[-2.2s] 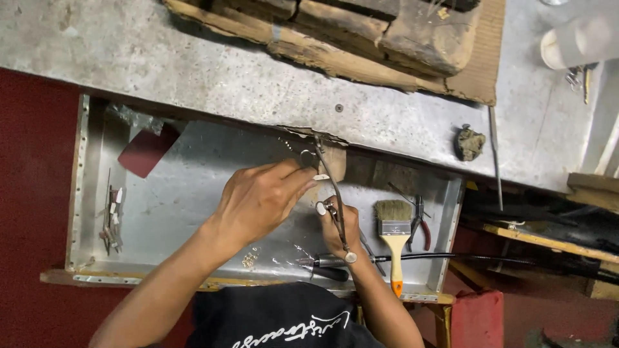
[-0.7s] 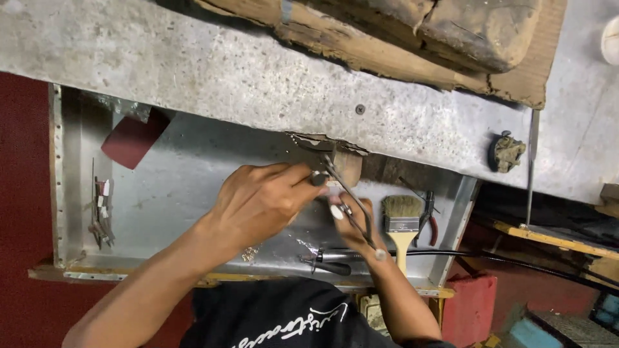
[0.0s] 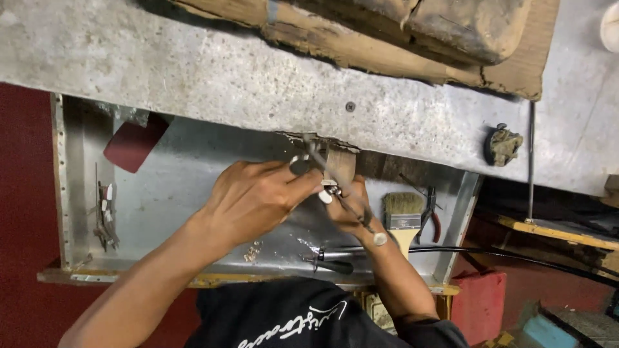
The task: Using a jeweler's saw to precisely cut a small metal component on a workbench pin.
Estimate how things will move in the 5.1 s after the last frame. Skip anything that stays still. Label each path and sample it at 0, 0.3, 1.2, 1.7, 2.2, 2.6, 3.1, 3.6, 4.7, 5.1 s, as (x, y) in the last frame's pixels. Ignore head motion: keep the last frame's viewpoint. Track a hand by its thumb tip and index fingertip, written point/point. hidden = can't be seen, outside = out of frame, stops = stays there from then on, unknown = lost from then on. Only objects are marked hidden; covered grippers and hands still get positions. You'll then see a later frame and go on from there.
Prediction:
jeweler's saw: (343, 195) (345, 201) (335, 199) (335, 182) (334, 193) (328, 191) (330, 204) (339, 216) (318, 202) (314, 206)
left hand: (300, 189)/(316, 180) (306, 192)/(312, 187) (307, 189)/(300, 194) (308, 188)/(306, 193) (307, 187)/(308, 191) (310, 184)/(297, 196) (312, 187)/(294, 196) (309, 187)/(298, 195) (309, 186)/(299, 192) (307, 185)/(294, 194)
right hand: (326, 191)/(329, 199) (331, 195)/(334, 213) (330, 193)/(343, 207) (329, 188)/(337, 204) (329, 190)/(339, 208) (329, 190)/(335, 208) (331, 199)/(338, 211) (335, 206)/(340, 218) (323, 195)/(335, 205) (323, 190)/(338, 202)

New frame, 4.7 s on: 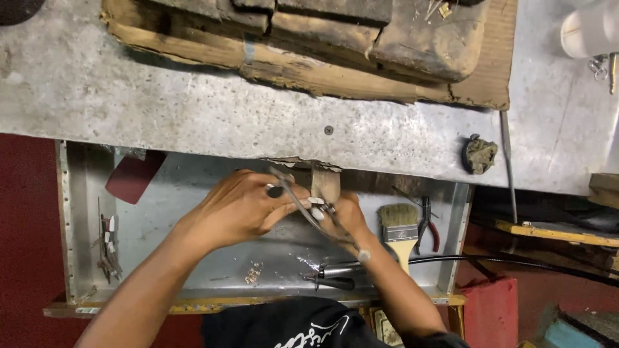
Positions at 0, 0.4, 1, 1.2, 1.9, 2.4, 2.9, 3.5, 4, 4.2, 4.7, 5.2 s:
jeweler's saw: (313, 218) (310, 223) (335, 227) (305, 221) (322, 222) (302, 211) (305, 213) (327, 221) (328, 217) (304, 203) (388, 215) (437, 241)
small flat metal strip: (314, 200) (316, 201) (317, 203) (314, 201) (316, 202) (317, 199) (316, 199) (315, 201) (317, 202) (314, 202) (302, 243) (250, 244)
left hand: (297, 205)/(290, 211) (295, 204)/(284, 214) (295, 204)/(282, 214) (296, 205)/(293, 211) (297, 204)/(299, 209) (299, 211)/(284, 218) (296, 207)/(292, 215) (300, 207)/(288, 215) (299, 207)/(286, 217) (301, 210)/(291, 220) (294, 249)/(304, 241) (247, 243)/(248, 246)
right hand: (317, 211)/(330, 220) (317, 206)/(333, 218) (329, 215)/(340, 234) (325, 205)/(331, 217) (322, 212)/(332, 222) (317, 205)/(332, 219) (319, 206)/(330, 221) (331, 213)/(339, 231) (332, 211)/(339, 226) (317, 208)/(325, 222) (338, 213)/(343, 234) (388, 244)/(390, 262)

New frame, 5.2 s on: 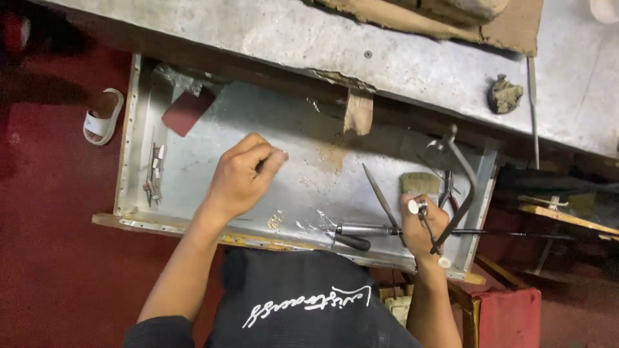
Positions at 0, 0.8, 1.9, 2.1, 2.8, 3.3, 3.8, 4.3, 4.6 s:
jeweler's saw: (457, 193) (470, 195) (470, 204) (466, 198) (510, 201) (510, 205) (505, 204) (498, 203) (508, 206)
small flat metal strip: (283, 157) (285, 189) (386, 262) (386, 266) (284, 166) (278, 178) (305, 182) (299, 185) (322, 196)
left hand: (282, 154)/(281, 160) (286, 203)/(285, 190) (380, 261)/(406, 246) (379, 266)/(390, 259) (282, 170)/(278, 168) (279, 184)/(277, 179) (302, 187)/(301, 182) (296, 187)/(298, 182) (315, 196)/(317, 194)
right hand: (408, 194)/(408, 215) (417, 195)/(412, 222) (395, 178)/(402, 195) (393, 177)/(399, 193) (407, 185)/(409, 202) (408, 188)/(410, 202) (405, 187)/(407, 203) (403, 186)/(404, 202) (409, 188)/(409, 204)

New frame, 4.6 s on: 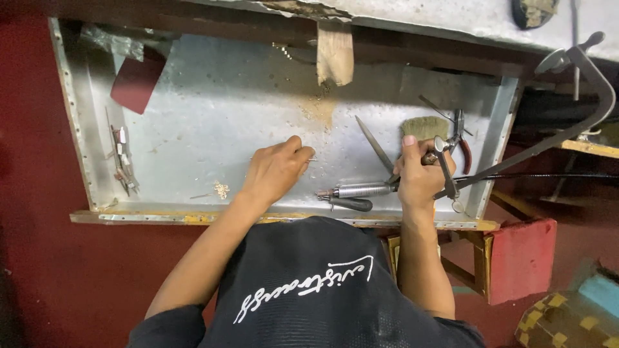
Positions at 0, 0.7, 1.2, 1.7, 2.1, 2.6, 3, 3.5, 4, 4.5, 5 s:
jeweler's saw: (530, 147) (559, 168) (555, 167) (539, 157) (537, 160) (533, 143) (497, 126) (568, 92) (562, 86) (422, 111) (397, 96)
small flat metal strip: (311, 159) (303, 163) (287, 157) (271, 151) (274, 141) (247, 116) (264, 124) (271, 122) (282, 110) (316, 81) (308, 85)
left hand: (303, 160)/(305, 158) (303, 166)/(303, 161) (346, 169)/(347, 175) (267, 153)/(268, 149) (268, 145)/(270, 143) (242, 124)/(257, 118) (264, 133)/(272, 120) (267, 131)/(278, 123) (274, 118)/(277, 108) (309, 91)/(314, 90) (285, 83)/(303, 74)
right hand: (409, 137)/(411, 156) (449, 135)/(448, 153) (436, 140)/(436, 161) (423, 137)/(424, 156) (423, 140)/(425, 160) (408, 133)/(411, 155) (403, 140)/(393, 151) (499, 89)/(470, 78) (482, 102)/(459, 96) (371, 120)/(360, 121) (353, 119)/(342, 129)

